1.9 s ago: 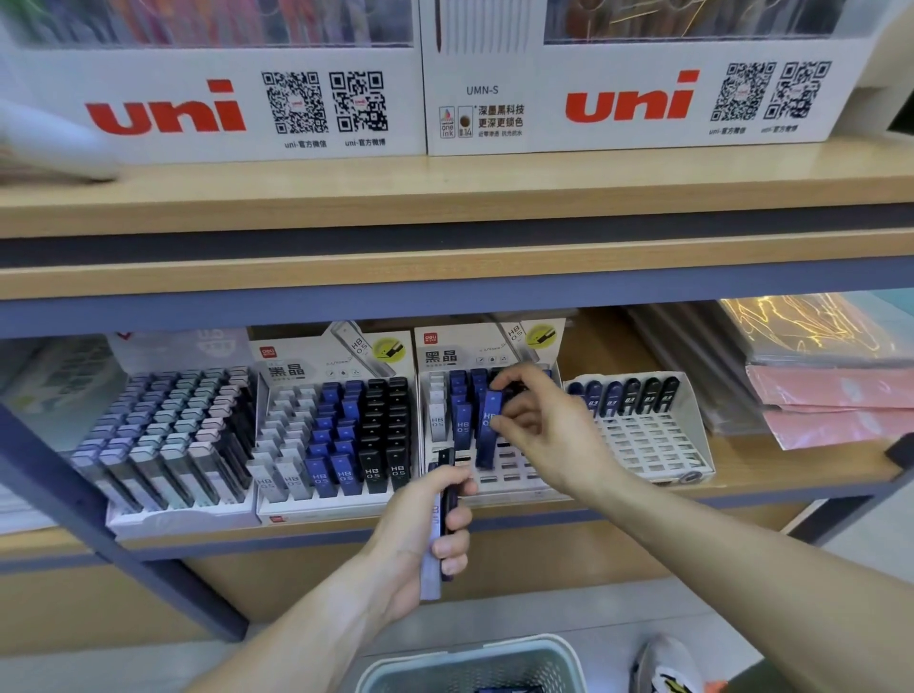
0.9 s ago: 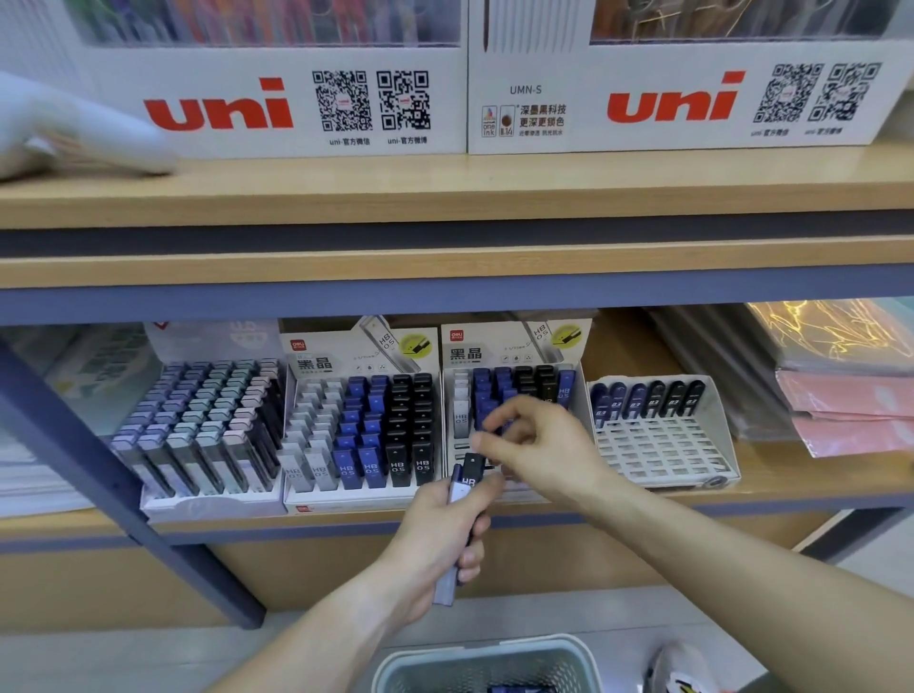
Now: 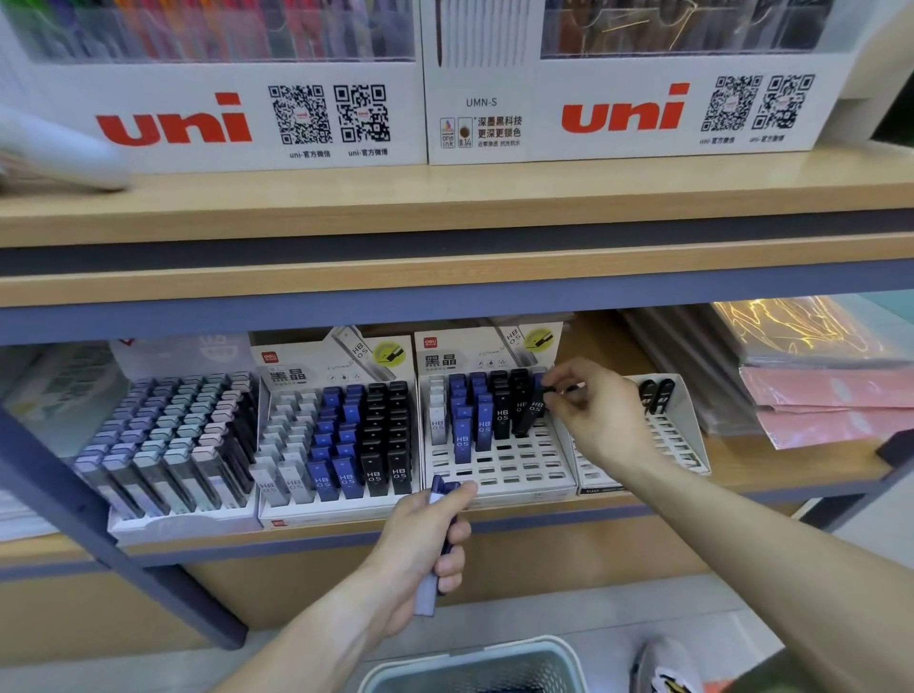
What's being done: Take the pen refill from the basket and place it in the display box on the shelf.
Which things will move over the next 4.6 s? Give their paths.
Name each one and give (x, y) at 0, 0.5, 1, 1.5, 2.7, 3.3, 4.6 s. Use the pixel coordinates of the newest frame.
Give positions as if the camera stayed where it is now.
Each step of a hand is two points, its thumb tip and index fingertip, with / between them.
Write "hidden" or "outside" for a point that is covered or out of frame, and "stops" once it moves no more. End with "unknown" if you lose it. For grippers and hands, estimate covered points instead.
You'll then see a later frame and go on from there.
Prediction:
blue HB refill case: (444, 522) (447, 514) (447, 511) (457, 520) (471, 466) (494, 481) (483, 430)
grey HB refill case: (430, 562) (433, 555) (434, 552) (443, 553) (424, 528) (434, 519) (451, 490)
blue HB refill case: hidden hidden hidden hidden (412, 473) (427, 474) (448, 504)
left hand: (482, 485)/(464, 506) (483, 477)/(463, 501) (477, 466)/(472, 498) (457, 447)/(488, 504) (477, 464)/(468, 471) (490, 480)/(477, 474) (461, 463)/(471, 441)
right hand: (550, 396)/(547, 385) (544, 395)/(534, 388) (527, 409)/(518, 396) (460, 487)/(465, 481) (504, 484)/(499, 465) (492, 462)/(490, 430) (507, 432)/(497, 402)

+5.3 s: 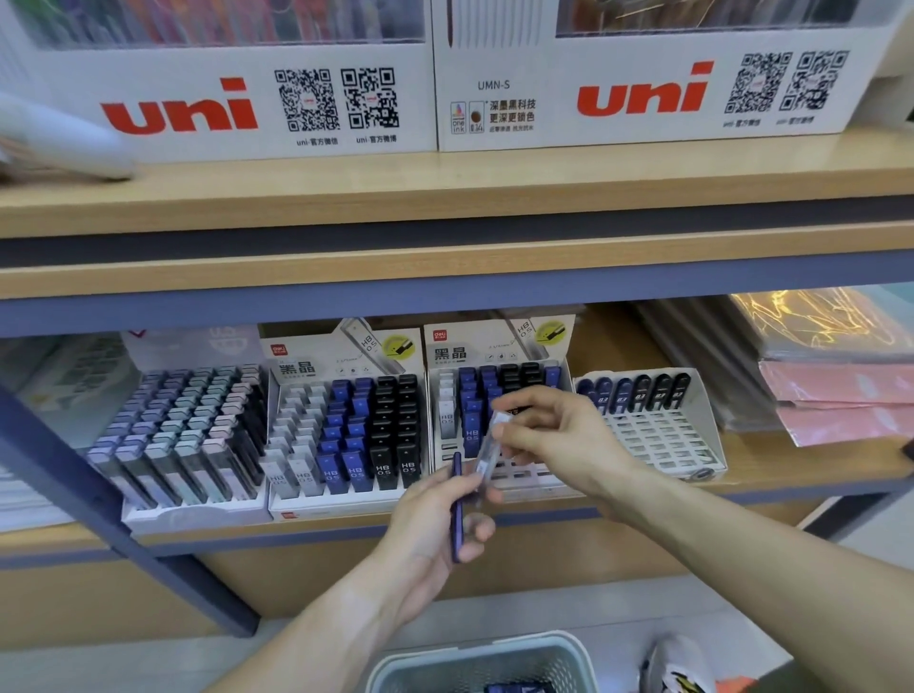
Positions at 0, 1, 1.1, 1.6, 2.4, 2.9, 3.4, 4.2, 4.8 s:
grey HB refill case: (487, 457) (460, 413) (456, 417) (449, 419) stops
blue HB refill case: (457, 507) (431, 512) (433, 512) (427, 506) (474, 468) (485, 483) (496, 442) (478, 441) (474, 434)
left hand: (483, 480)/(489, 480) (424, 476)/(477, 491) (427, 484)/(475, 493) (426, 485)/(449, 485) (479, 490)/(464, 461) (484, 474)/(479, 454) (462, 490)/(457, 450) (468, 509)/(468, 460) (469, 521)/(475, 491)
right hand: (496, 430)/(494, 408) (474, 396)/(478, 381) (463, 401)/(462, 390) (450, 418)/(440, 404) (503, 449)/(498, 423) (500, 503)/(498, 467) (509, 434)/(512, 418) (488, 427)/(480, 415) (480, 501)/(476, 473)

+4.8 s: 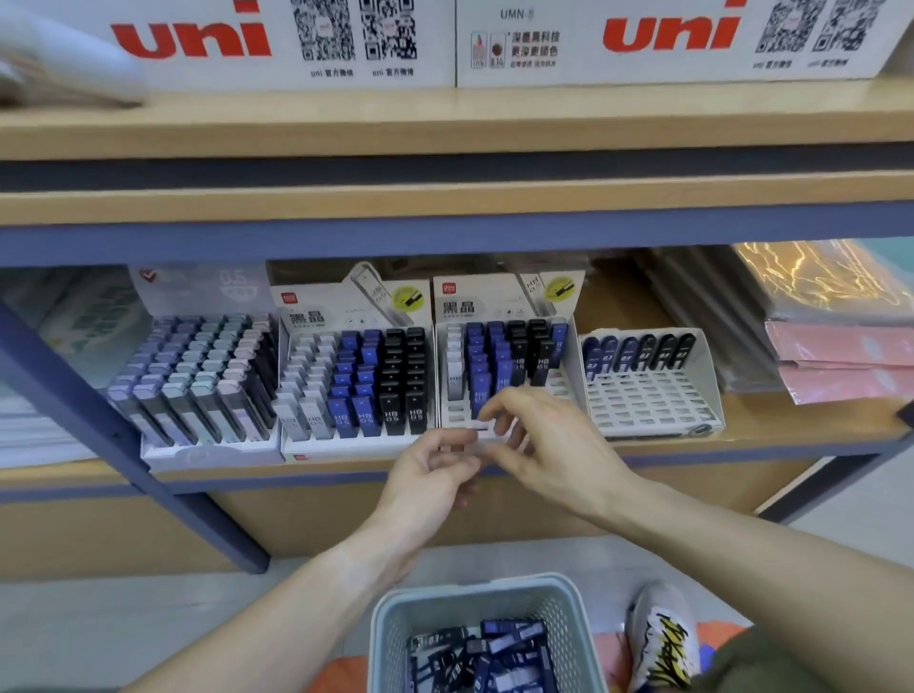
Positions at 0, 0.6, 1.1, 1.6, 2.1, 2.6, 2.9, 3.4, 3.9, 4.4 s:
black HB refill case: hidden hidden hidden hidden hidden hidden (508, 638) (491, 530) (467, 438) (508, 399)
rounded navy refill case: hidden hidden hidden hidden hidden hidden (492, 634) (469, 523) (450, 429) (441, 415)
left hand: (474, 465)/(480, 437) outside/(458, 656) outside/(490, 626) outside/(492, 650) outside/(501, 680) (485, 674)/(489, 660) (465, 629)/(469, 620) (458, 488)/(477, 493) (444, 386)/(468, 414) (498, 407)/(486, 412)
right hand: (485, 445)/(483, 419) outside/(512, 669) (538, 683)/(510, 629) outside/(516, 655) (531, 692)/(516, 678) (516, 677)/(516, 667) (489, 631)/(498, 635) (466, 520)/(474, 514) (440, 423)/(487, 389) (489, 385)/(509, 383)

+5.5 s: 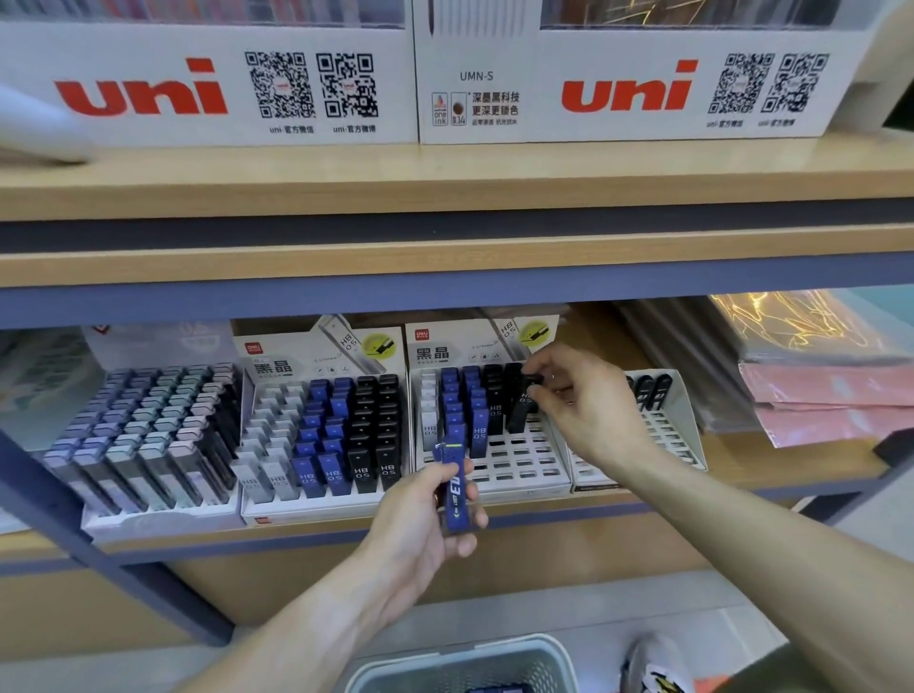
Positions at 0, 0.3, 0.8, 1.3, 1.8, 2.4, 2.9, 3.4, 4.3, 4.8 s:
black HB refill case: (523, 404) (511, 415) (499, 417) stops
rounded navy refill case: (453, 489) (471, 486) (482, 482) (506, 482) (523, 476) (541, 471) (605, 401) (590, 402) hidden hidden
rounded navy refill case: hidden (457, 489) (464, 488) (486, 486) (494, 485) (509, 479) (556, 467) (566, 455) (571, 435) (575, 446)
rounded navy refill case: hidden (444, 484) (449, 485) (468, 483) (479, 481) (494, 476) (542, 470) (549, 459) stops
left hand: (457, 468)/(476, 471) (476, 477)/(477, 470) (481, 480)/(488, 473) (500, 486)/(513, 471) (520, 486)/(518, 465) (532, 484)/(530, 465) (559, 471)/(572, 463) (566, 459)/(576, 447) (574, 454)/(580, 442) (570, 459)/(578, 450)
right hand: (535, 392)/(526, 374) (519, 408)/(507, 393) (509, 403)/(498, 386) (514, 451)/(511, 439) (527, 465)/(526, 432) (550, 454)/(554, 429) (624, 396)/(621, 386) (603, 400)/(595, 389) (571, 398)/(583, 395) (584, 427)/(577, 406)

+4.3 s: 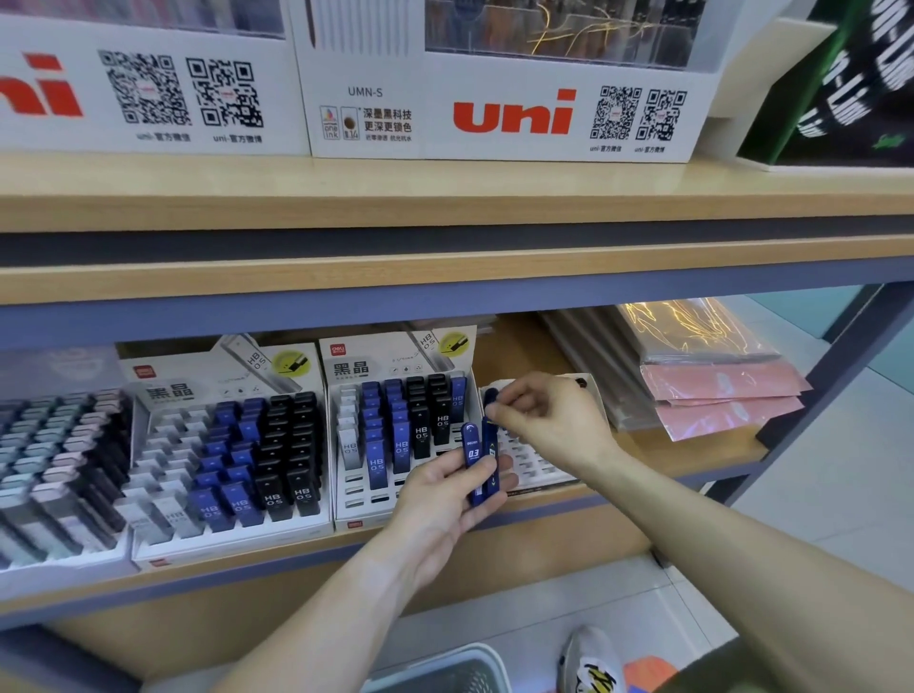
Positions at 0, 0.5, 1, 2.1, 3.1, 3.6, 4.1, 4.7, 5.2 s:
rounded navy refill case: (490, 443) (493, 453) (491, 458) (528, 405) hidden hidden hidden hidden hidden
rounded navy refill case: (473, 463) (470, 463) (467, 468) (479, 465) (492, 456) (510, 411) (501, 414) stops
left hand: (492, 462)/(499, 449) (489, 467)/(498, 457) (494, 476)/(492, 460) (488, 465)/(507, 461) (502, 466)/(504, 453) (485, 474)/(500, 449) (495, 475)/(502, 444) (506, 482)/(512, 477) (505, 481)/(511, 484)
right hand: (489, 407)/(500, 402) (502, 434)/(494, 414) (503, 436)/(500, 420) (544, 400)/(536, 393) (500, 434)/(493, 413) (524, 410)/(518, 397) (511, 408)/(503, 396) (513, 406)/(503, 394) (507, 416)/(499, 405)

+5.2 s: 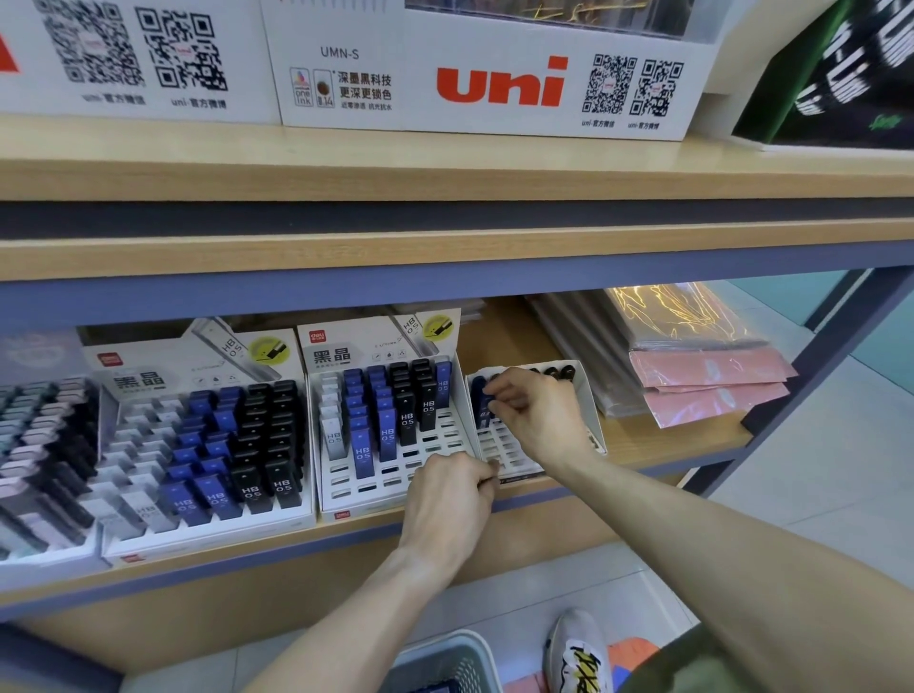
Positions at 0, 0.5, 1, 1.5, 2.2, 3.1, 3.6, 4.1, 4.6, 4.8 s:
bunch of dark refill cases: hidden hidden hidden hidden hidden hidden outside outside (366, 679) (342, 610)
left hand: (492, 470)/(498, 473) (489, 507)/(494, 465) outside outside outside outside outside outside (400, 634)/(406, 635) (372, 546)/(374, 549)
right hand: (495, 404)/(486, 392) (489, 443)/(492, 416) outside outside outside outside outside outside (358, 692)/(392, 681) (340, 623)/(350, 612)

